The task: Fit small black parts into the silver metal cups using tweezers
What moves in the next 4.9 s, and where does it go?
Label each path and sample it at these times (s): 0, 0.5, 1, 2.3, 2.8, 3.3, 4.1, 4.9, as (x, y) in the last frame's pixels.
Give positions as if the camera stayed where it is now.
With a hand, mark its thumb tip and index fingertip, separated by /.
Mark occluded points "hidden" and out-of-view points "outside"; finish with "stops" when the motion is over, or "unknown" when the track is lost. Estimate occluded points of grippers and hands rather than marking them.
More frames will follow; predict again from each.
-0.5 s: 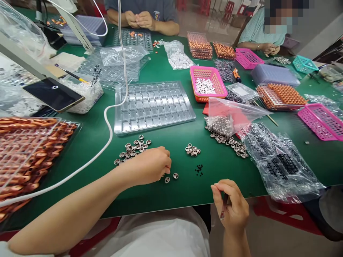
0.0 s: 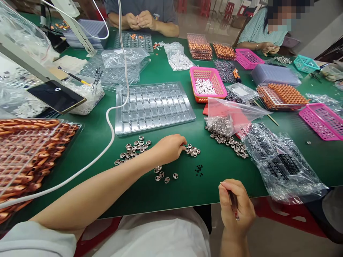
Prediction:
metal tweezers: (233, 202) (240, 204) (240, 191) (224, 178) (221, 182) stops
silver metal cup: (186, 148) (188, 150) (195, 173) (189, 164) stops
left hand: (185, 147)/(186, 147) (187, 149)/(187, 150) (194, 176)/(195, 177) (188, 168)/(193, 168) stops
right hand: (221, 189)/(222, 187) (230, 191)/(224, 187) (249, 191)/(227, 187) (212, 174)/(215, 172) (209, 178)/(210, 174) stops

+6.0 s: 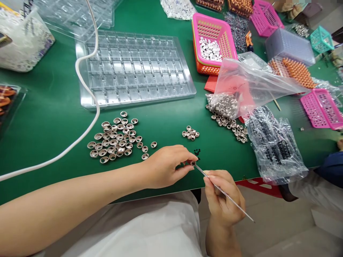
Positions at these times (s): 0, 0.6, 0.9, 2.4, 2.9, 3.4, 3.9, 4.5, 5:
metal tweezers: (224, 193) (222, 197) (223, 196) (233, 212) (211, 206) (208, 211) (207, 215) (210, 216) (209, 217)
silver metal cup: (193, 163) (193, 163) (193, 163) (197, 173) (196, 182) (196, 184) (198, 186) stops
small black part: (195, 163) (194, 164) (194, 164) (197, 173) hidden hidden hidden hidden hidden
left hand: (193, 166)/(198, 164) (193, 167)/(198, 163) (192, 166)/(198, 163) (197, 177)/(202, 176) (198, 185)/(204, 186) (198, 185)/(203, 188) stops
right hand: (207, 180)/(210, 179) (205, 181)/(207, 180) (206, 181)/(209, 180) (217, 189)/(216, 182) (204, 194)/(196, 190) (205, 197)/(195, 192) (209, 205)/(195, 194) (213, 206)/(196, 196) (213, 209)/(196, 194)

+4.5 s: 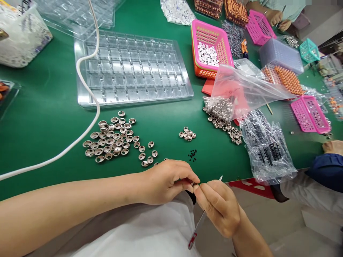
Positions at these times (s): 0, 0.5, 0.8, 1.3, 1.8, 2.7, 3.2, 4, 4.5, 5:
metal tweezers: (204, 214) (203, 215) (203, 214) (206, 205) (244, 182) (233, 170) (230, 167) (219, 165) (217, 163) (229, 168)
silver metal cup: (195, 185) (194, 187) (193, 186) (194, 179) (174, 164) (161, 166) (161, 166) hidden hidden hidden
silver metal cup: hidden hidden hidden hidden (181, 134) (182, 134) (178, 137) (184, 153) (182, 151) (182, 149)
left hand: (192, 185)/(199, 188) (191, 184)/(200, 189) (188, 183)/(198, 189) (193, 180)/(199, 182) (171, 164)/(174, 169) (181, 137)/(181, 132) (179, 140)/(181, 138) (182, 157)/(187, 158) (182, 154)/(186, 154) (182, 152)/(186, 152)
right hand: (207, 205)/(191, 195) (207, 208)/(191, 193) (206, 204)/(190, 196) (199, 189)/(196, 182) (235, 175)/(223, 169) (237, 170)/(223, 163) (221, 163)/(222, 160) (206, 162)/(208, 159) (205, 161)/(206, 159) (222, 165)/(218, 164)

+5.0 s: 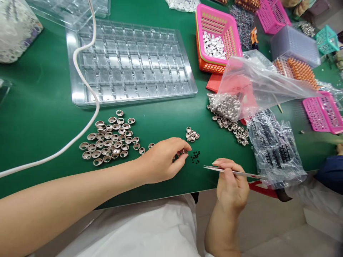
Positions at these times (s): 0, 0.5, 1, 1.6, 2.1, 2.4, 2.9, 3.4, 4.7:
metal tweezers: (235, 173) (211, 158) (210, 161) (206, 160) (211, 162) (211, 161) (207, 159) (209, 160) (207, 169)
silver metal cup: (185, 151) (184, 146) (185, 146) (184, 144) (188, 150) (195, 162) (184, 141) (189, 145) hidden
left hand: (185, 154)/(189, 154) (184, 150)/(189, 149) (184, 150)/(189, 149) (185, 148)/(189, 146) (187, 153)/(191, 152) (191, 167)/(199, 167) (186, 144)/(190, 141) (187, 148)/(192, 146) (185, 152)/(192, 156)
right hand: (228, 169)/(223, 168) (194, 160)/(200, 154) (201, 156)/(200, 158) (196, 156)/(195, 160) (200, 161)/(200, 155) (202, 155)/(198, 156) (194, 158)/(197, 150) (200, 155)/(197, 157) (202, 165)/(199, 159)

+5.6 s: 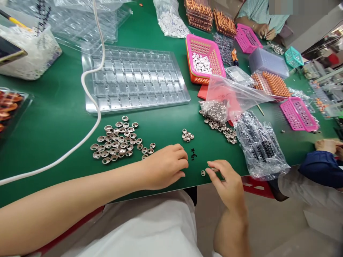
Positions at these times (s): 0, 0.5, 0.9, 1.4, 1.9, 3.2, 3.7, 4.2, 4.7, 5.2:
metal tweezers: (215, 170) (208, 176) (217, 178) (224, 171) (217, 169) (222, 164) (220, 168) (218, 168) stops
silver metal cup: (203, 173) (203, 171) (204, 169) (204, 167) (200, 165) (187, 155) (185, 151) stops
left hand: (186, 172)/(186, 170) (164, 156)/(166, 159) (149, 146)/(154, 144) (207, 171)/(213, 168) (200, 168)/(203, 164) (189, 158)/(188, 158) (186, 153)/(186, 153) (185, 153)/(185, 153) (185, 152)/(187, 152) (187, 154)/(188, 152)
right hand: (211, 170)/(208, 165) (204, 175)/(201, 173) (211, 174)/(206, 169) (209, 167)/(209, 167) (206, 165)/(204, 164) (212, 162)/(211, 159) (209, 166)/(209, 161) (208, 166)/(207, 160) (207, 165)/(205, 159) (207, 165)/(203, 160)

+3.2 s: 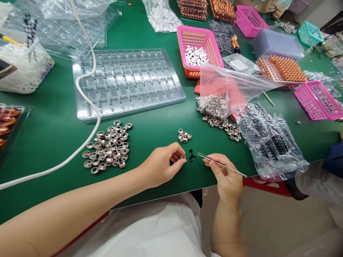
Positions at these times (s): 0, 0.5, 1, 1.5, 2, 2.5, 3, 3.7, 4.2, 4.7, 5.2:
metal tweezers: (222, 165) (219, 170) (217, 170) (216, 167) (215, 169) (212, 163) (228, 170) (205, 169) (207, 167) (213, 168) (215, 188)
silver metal cup: (182, 157) (181, 152) (181, 152) (180, 152) (182, 152) (182, 152) (183, 157) (186, 164) (184, 167) (185, 164) (183, 161)
left hand: (185, 160)/(184, 160) (181, 155)/(181, 155) (180, 155)/(181, 155) (180, 154)/(183, 154) (182, 156)/(184, 154) (182, 156)/(184, 154) (186, 161)/(182, 158) (187, 169)/(187, 161) (190, 172)/(190, 162) (187, 172)/(189, 163) (186, 166)/(183, 162)
right hand: (211, 163)/(210, 159) (208, 167)/(207, 163) (207, 168)/(203, 162) (205, 166)/(201, 161) (205, 166)/(199, 162) (204, 162)/(197, 160) (214, 163)/(216, 162) (198, 165)/(199, 164) (200, 164)/(201, 164) (206, 165)/(207, 165) (199, 179)/(201, 175)

